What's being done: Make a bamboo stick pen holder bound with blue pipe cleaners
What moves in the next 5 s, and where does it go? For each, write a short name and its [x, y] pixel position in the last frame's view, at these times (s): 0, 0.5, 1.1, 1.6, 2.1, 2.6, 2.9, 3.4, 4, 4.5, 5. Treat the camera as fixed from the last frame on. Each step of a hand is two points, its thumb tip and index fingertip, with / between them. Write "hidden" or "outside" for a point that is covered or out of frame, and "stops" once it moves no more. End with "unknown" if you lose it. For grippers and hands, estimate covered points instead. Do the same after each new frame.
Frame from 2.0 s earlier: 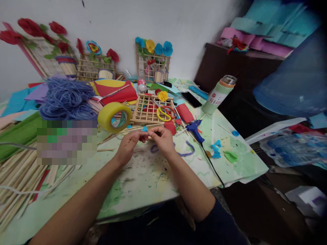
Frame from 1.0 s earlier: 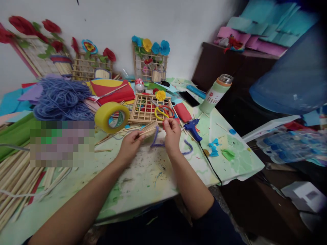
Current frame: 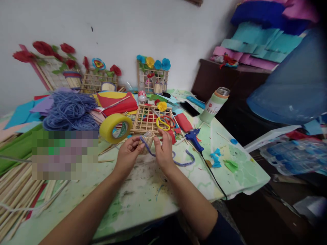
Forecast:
small bamboo stick holder: [147, 144] [142, 140] [140, 145] [137, 156] [136, 148] [136, 149] [137, 149] [134, 150] [133, 151] [134, 150] [136, 152]
blue fuzzy cord: [174, 162] [170, 161] [155, 166] [150, 173] [152, 170] [153, 170] [153, 170] [148, 168] stops
blue hot glue gun: [193, 137] [193, 137] [193, 137] [193, 137] [193, 137] [193, 134] [182, 123] [155, 150] [156, 149] [157, 144] [155, 147]
left hand: [146, 143]/[143, 137] [138, 138]/[134, 132] [135, 141]/[134, 134] [132, 151]/[133, 143] [130, 146]/[128, 139] [130, 148]/[129, 140] [132, 149]/[130, 141] [130, 148]/[127, 140] [129, 147]/[120, 135] [129, 148]/[130, 144] [132, 150]/[134, 143]
right hand: [156, 137]/[157, 130] [144, 148]/[144, 149] [146, 135]/[146, 135] [154, 135]/[154, 139] [169, 133]/[168, 128] [191, 139]/[193, 137] [182, 127]/[181, 123] [152, 161]/[156, 144] [156, 157]/[156, 149] [158, 149]/[153, 149] [154, 155]/[155, 150]

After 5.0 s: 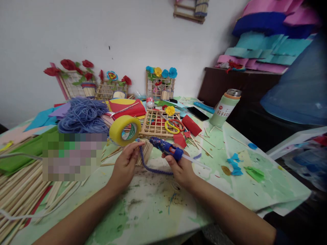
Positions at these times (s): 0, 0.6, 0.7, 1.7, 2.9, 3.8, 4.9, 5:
small bamboo stick holder: [145, 153] [145, 151] [145, 150] [142, 150] [140, 149] [140, 151] [143, 150] [144, 151]
blue fuzzy cord: [161, 171] [161, 172] [161, 172] [160, 170] [159, 166] [161, 166] [161, 168] [153, 169]
blue hot glue gun: [167, 148] [164, 150] [164, 151] [165, 152] [166, 151] [177, 131] [180, 129] [181, 137]
left hand: [141, 151]/[143, 144] [143, 153]/[141, 144] [142, 153]/[140, 144] [139, 153]/[138, 144] [136, 149]/[133, 142] [135, 146]/[130, 139] [137, 150]/[135, 143] [139, 152]/[137, 145]
right hand: [166, 156]/[165, 152] [164, 159]/[164, 155] [163, 159]/[165, 156] [162, 159]/[165, 157] [163, 158]/[167, 158] [181, 136]/[181, 131] [166, 142]/[168, 141] [150, 157]/[155, 152]

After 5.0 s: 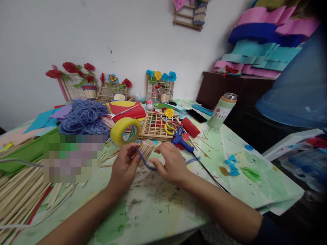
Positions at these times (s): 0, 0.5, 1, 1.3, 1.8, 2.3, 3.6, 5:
small bamboo stick holder: [145, 152] [146, 152] [144, 150] [144, 150] [146, 154] [146, 155] [150, 165] [146, 165]
blue fuzzy cord: [154, 169] [149, 163] [151, 153] [153, 152] [155, 150] [155, 150] [154, 153] [153, 157]
left hand: [140, 153]/[138, 146] [142, 156]/[139, 146] [142, 153]/[141, 142] [142, 153]/[141, 142] [142, 153]/[141, 143] [142, 154]/[141, 143] [138, 149]/[150, 148] [141, 152]/[146, 150]
right hand: [151, 157]/[155, 153] [151, 166]/[151, 167] [153, 156]/[153, 159] [154, 153]/[155, 161] [157, 150]/[158, 158] [156, 150]/[158, 158] [153, 154]/[153, 152] [153, 157]/[157, 162]

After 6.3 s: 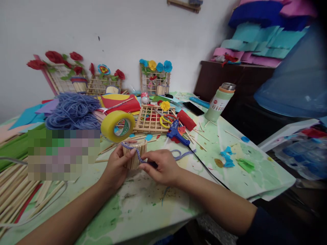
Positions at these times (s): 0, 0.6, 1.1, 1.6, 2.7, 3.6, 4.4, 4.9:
small bamboo stick holder: [135, 156] [128, 149] [127, 149] [129, 150] [127, 152] [128, 151] [130, 149] [131, 153]
blue fuzzy cord: [143, 161] [153, 162] [152, 163] [151, 163] [151, 163] [153, 163] [153, 158] [154, 163]
blue hot glue gun: [175, 132] [174, 130] [174, 129] [159, 142] [154, 148] [155, 147] [162, 138] [180, 128]
left hand: [137, 148]/[135, 142] [127, 144]/[124, 137] [127, 145]/[123, 137] [131, 142]/[128, 137] [130, 143]/[127, 137] [129, 142]/[127, 136] [123, 140]/[125, 136] [130, 142]/[128, 141]
right hand: [139, 167]/[139, 162] [171, 135]/[180, 127] [178, 135]/[180, 132] [161, 154]/[161, 155] [156, 158]/[161, 160] [156, 156]/[164, 159] [159, 144]/[166, 149] [181, 134]/[185, 130]

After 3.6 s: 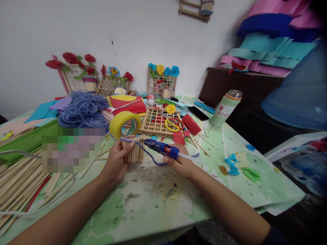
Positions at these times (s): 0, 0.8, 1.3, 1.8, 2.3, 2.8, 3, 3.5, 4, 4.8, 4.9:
small bamboo stick holder: [134, 151] [136, 149] [137, 153] [140, 155] [141, 156] [143, 159] stops
blue fuzzy cord: [157, 164] [158, 160] [159, 164] [149, 154] [153, 154] [155, 150] stops
blue hot glue gun: [162, 148] [168, 140] [185, 132] [189, 135] stops
left hand: [136, 142]/[134, 136] [131, 140]/[133, 136] [137, 142]/[135, 141] [145, 150]/[141, 141] [147, 150]/[141, 142] [146, 150]/[144, 144] [146, 149]/[145, 145] [139, 146]/[142, 143] [137, 145]/[143, 144] stops
right hand: [162, 158]/[168, 161] [164, 146]/[171, 151] [185, 138]/[190, 134] [146, 157]/[149, 156] [152, 156]/[153, 162] [155, 149]/[160, 157] [155, 149]/[160, 157] [155, 148]/[161, 156] [156, 147]/[161, 155] [153, 147]/[154, 153] [154, 147]/[157, 158]

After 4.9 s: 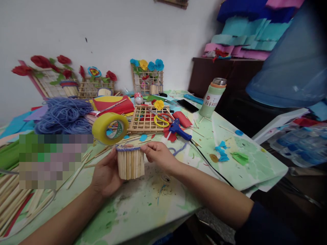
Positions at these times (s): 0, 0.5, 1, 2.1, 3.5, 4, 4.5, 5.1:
small bamboo stick holder: [131, 163] [137, 164] [134, 168] [125, 155] [128, 160] [128, 158] [122, 158] [118, 156]
blue fuzzy cord: [141, 148] [144, 156] [138, 156] [137, 158] [139, 156] [136, 159] [145, 157] [144, 153]
blue hot glue gun: [177, 128] [177, 128] [177, 128] [177, 128] [177, 128] [177, 128] [170, 130] [175, 121]
left hand: [120, 144]/[130, 145] [133, 154]/[131, 140] [135, 155]/[133, 149] [135, 160]/[119, 135] [133, 154]/[123, 142] [131, 154]/[122, 142] [121, 154]/[113, 140] [112, 151]/[109, 140]
right hand: [139, 146]/[145, 156] [134, 156]/[138, 163] [138, 154]/[147, 164] [136, 157]/[137, 161] [137, 159]/[141, 163] [135, 165]/[142, 169] [166, 131]/[165, 131] [176, 126]/[175, 123]

